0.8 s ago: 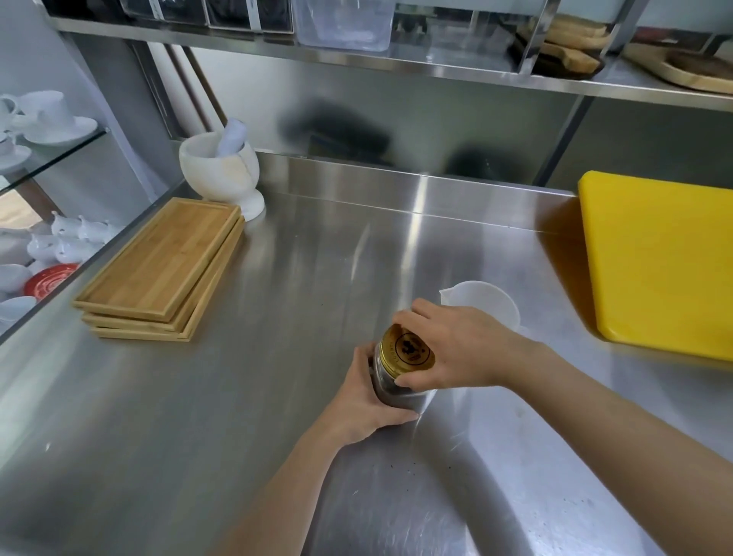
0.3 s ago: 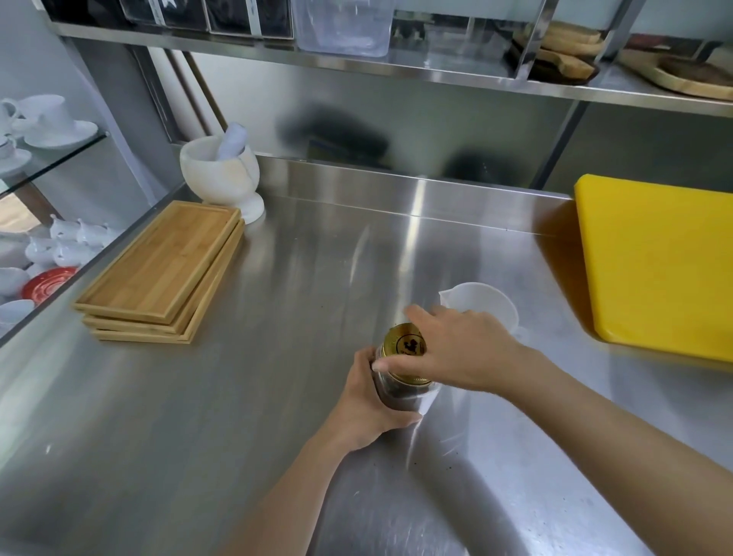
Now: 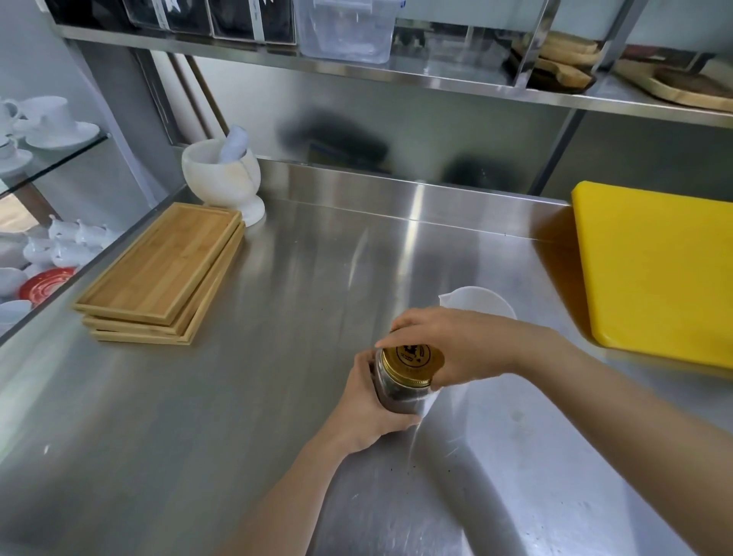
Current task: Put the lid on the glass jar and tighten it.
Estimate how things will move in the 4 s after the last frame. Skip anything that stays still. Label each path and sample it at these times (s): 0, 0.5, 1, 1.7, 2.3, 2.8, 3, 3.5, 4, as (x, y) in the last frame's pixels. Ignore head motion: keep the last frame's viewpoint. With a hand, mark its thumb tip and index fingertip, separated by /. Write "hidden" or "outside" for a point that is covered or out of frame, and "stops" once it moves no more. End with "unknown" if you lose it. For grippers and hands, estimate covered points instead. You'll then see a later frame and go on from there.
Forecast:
left hand: (425, 418)/(390, 354) (423, 418)/(391, 360) (423, 422)/(391, 356) (424, 420)/(393, 356) (427, 422)/(399, 361) (425, 428)/(404, 361) (426, 427)/(405, 360) (428, 426)/(403, 371) (421, 400)/(390, 329)
right hand: (420, 386)/(374, 341) (365, 354)/(425, 348) (398, 392)/(379, 335) (374, 350)/(416, 326) (382, 373)/(419, 347) (397, 395)/(402, 342) (391, 386)/(411, 349) (388, 378)/(417, 351) (391, 376)/(406, 316)

